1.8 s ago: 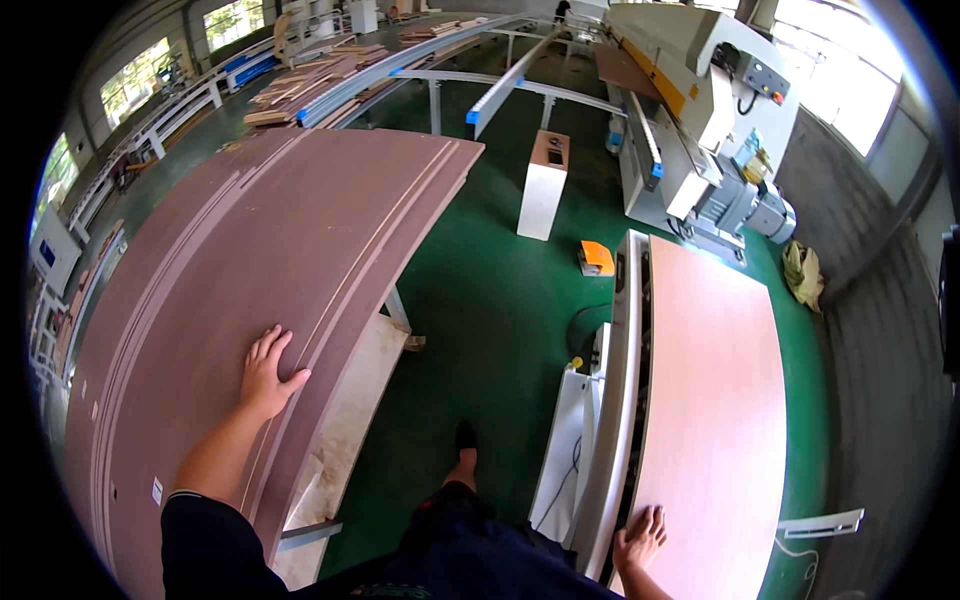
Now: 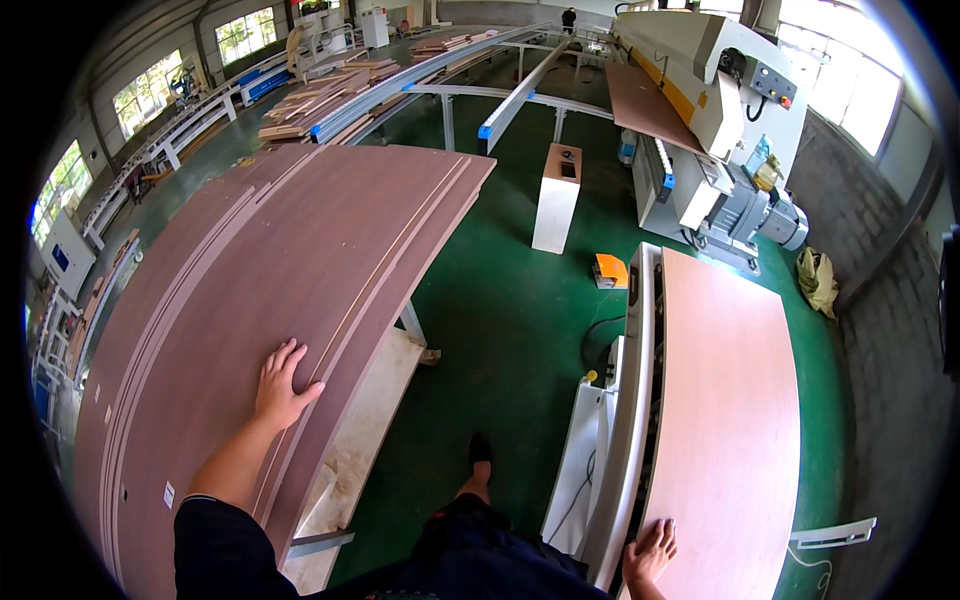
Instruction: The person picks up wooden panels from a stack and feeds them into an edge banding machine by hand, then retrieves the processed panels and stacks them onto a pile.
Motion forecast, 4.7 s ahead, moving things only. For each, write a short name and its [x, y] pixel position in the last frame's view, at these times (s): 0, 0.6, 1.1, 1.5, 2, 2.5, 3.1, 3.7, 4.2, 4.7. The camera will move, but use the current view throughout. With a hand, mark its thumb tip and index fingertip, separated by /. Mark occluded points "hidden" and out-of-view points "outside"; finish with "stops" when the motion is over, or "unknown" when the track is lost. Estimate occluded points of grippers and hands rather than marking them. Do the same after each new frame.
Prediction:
long brown wooden panel with groove and white label: [642, 99] [642, 99] [642, 99] [642, 99] [642, 99] [679, 84] [686, 232] [694, 232] [695, 243] [712, 283]
right hand: [635, 547]/[665, 522] [633, 546]/[663, 521] [634, 547]/[662, 523] [636, 441]/[649, 428] [676, 302]/[665, 313] [684, 307]/[675, 308] [677, 403]/[677, 405] [681, 529]/[665, 528] [691, 553]/[669, 559] [693, 566]/[675, 564]

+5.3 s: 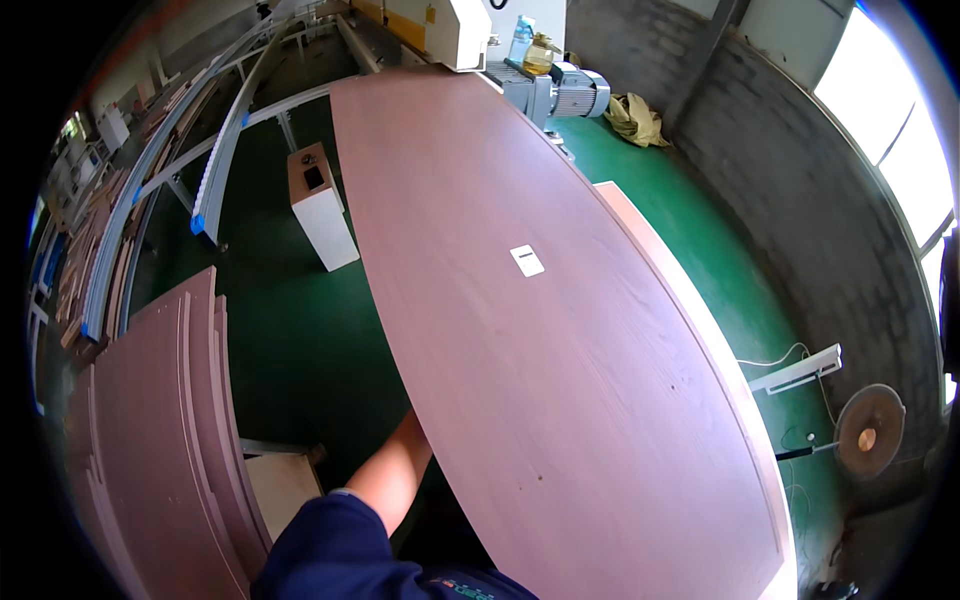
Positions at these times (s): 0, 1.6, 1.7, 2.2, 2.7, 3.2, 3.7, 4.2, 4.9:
long brown wooden panel with groove and white label: [562, 345] [600, 513] [582, 517] outside hidden hidden hidden hidden hidden
right hand: [685, 544]/[667, 541] [675, 589]/[660, 579] [674, 589]/[658, 578] outside outside outside outside outside outside

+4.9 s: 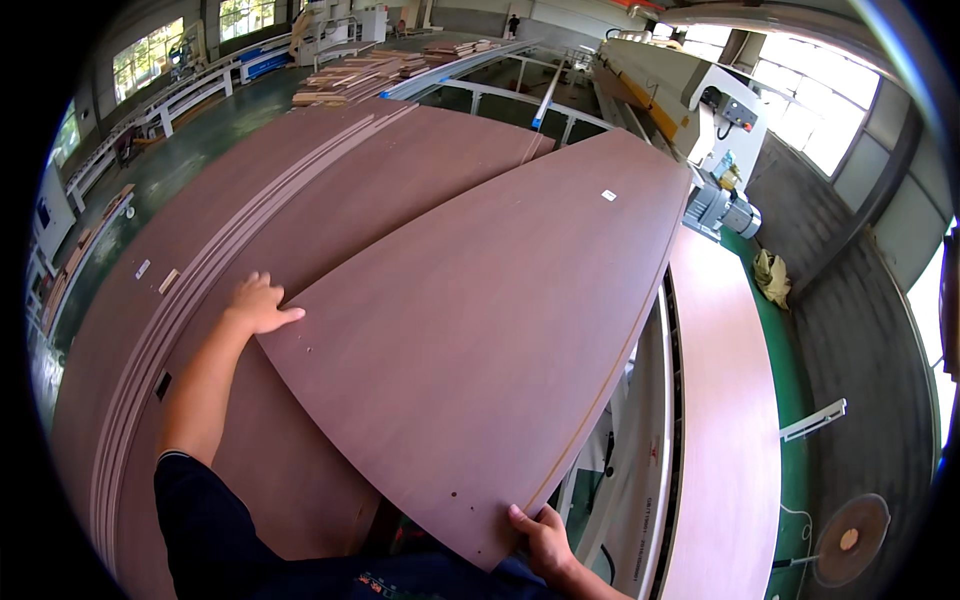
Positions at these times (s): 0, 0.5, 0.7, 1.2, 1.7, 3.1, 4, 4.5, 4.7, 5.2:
long brown wooden panel with groove and white label: [502, 307] [498, 310] [498, 311] [495, 303] [506, 304] [277, 473] [307, 342] [293, 244] stops
left hand: [300, 315]/[275, 307] [364, 474]/[335, 461] [401, 549]/[391, 546] [378, 555]/[379, 554] outside outside outside [459, 398]/[453, 392] [526, 353]/[523, 349] [584, 226]/[581, 244]
right hand: [511, 504]/[505, 500] [490, 509]/[470, 509] [490, 516]/[467, 521] [669, 290]/[649, 284] [636, 303]/[633, 297] [481, 334]/[474, 330] [389, 399]/[376, 367] [531, 331]/[528, 321] [614, 309]/[609, 309] [678, 331]/[672, 331]

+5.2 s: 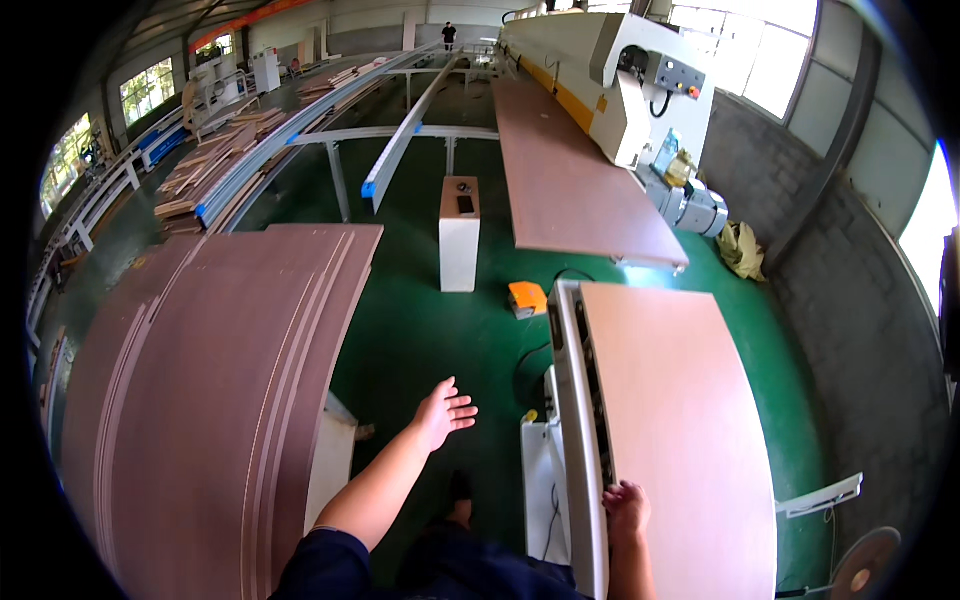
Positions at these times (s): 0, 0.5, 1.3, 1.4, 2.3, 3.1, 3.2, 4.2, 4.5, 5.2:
long brown wooden panel with groove and white label: [567, 172] [564, 176] [644, 255] [655, 270] [645, 397] [701, 563] [699, 571] outside hidden hidden
left hand: [449, 379]/[458, 392] [530, 289]/[534, 303] [534, 389]/[539, 393] [536, 403]/[540, 405] [563, 539]/[564, 532] outside outside outside unknown
right hand: [627, 485]/[619, 483] [634, 401]/[623, 403] [692, 426]/[675, 421] [691, 432]/[675, 426] [747, 517]/[755, 513] [753, 550]/[752, 552] [757, 558]/[755, 561] outside outside unknown

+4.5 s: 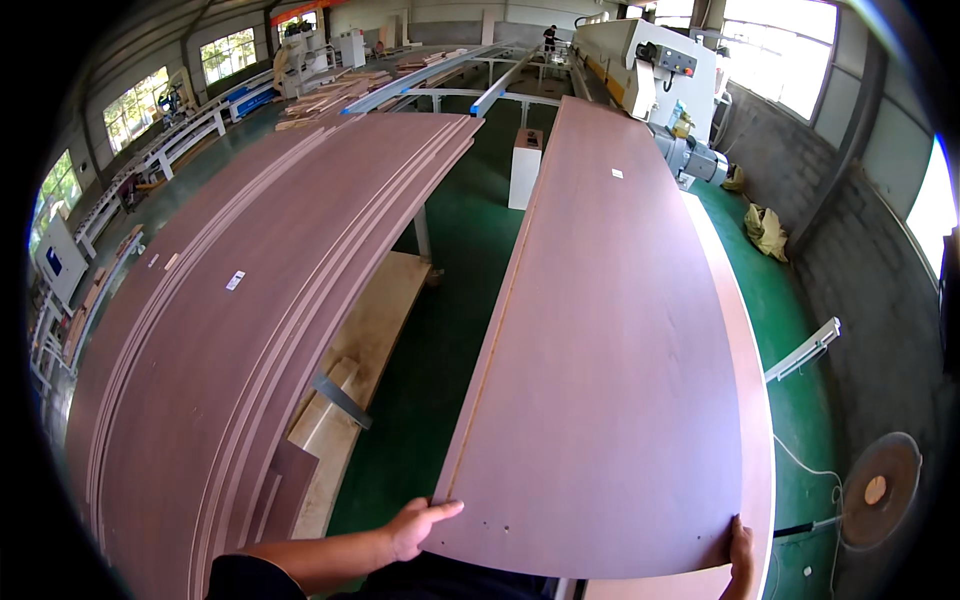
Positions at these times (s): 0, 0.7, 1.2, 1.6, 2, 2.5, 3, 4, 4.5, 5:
long brown wooden panel with groove and white label: [615, 322] [413, 370] [294, 341] [289, 330] [246, 316] [308, 282] [376, 239] [315, 276] [277, 283] [213, 311]
left hand: [458, 504]/[467, 509] [297, 427]/[292, 416] [235, 334]/[242, 345] [231, 314]/[224, 324] [232, 384]/[231, 403] [266, 477]/[278, 473] [255, 503]/[265, 502] [247, 562]/[273, 577] outside outside
right hand: [738, 512]/[721, 532] [638, 553]/[621, 564] [508, 536]/[490, 540] [398, 520]/[397, 522] [362, 519]/[369, 510] [370, 482]/[353, 482] [573, 260]/[557, 262] [567, 245]/[555, 249] [522, 253]/[509, 256] [444, 283]/[436, 287]

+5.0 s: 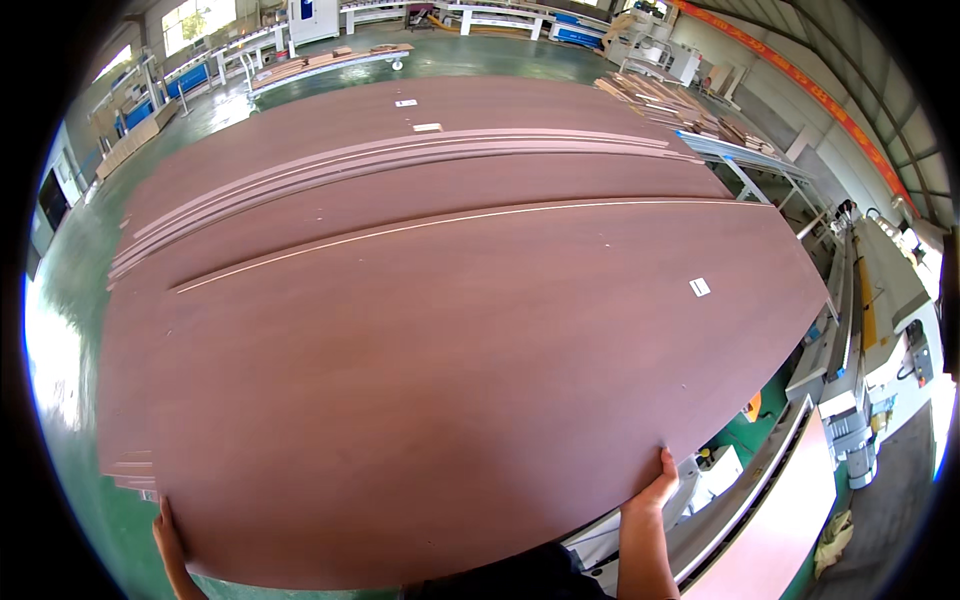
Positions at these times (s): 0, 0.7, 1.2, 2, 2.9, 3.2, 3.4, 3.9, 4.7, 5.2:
long brown wooden panel with groove and white label: [465, 367] [321, 341] [325, 335] [430, 291] [587, 241] [657, 223] stops
left hand: [160, 500]/[174, 513] [224, 478]/[200, 459] [217, 489]/[209, 462] [175, 440]/[169, 429] [245, 361]/[234, 355] [496, 292]/[498, 260] [622, 308]/[633, 277] [657, 322]/[673, 290] [641, 286]/[664, 267] unknown
right hand: [664, 449]/[652, 434] [583, 392]/[577, 389] [594, 361]/[588, 359] [516, 360]/[518, 349] [603, 319]/[616, 298] [627, 416]/[644, 395] [674, 509]/[693, 504] [653, 588]/[668, 592] [679, 575]/[694, 580] [678, 576]/[692, 581]

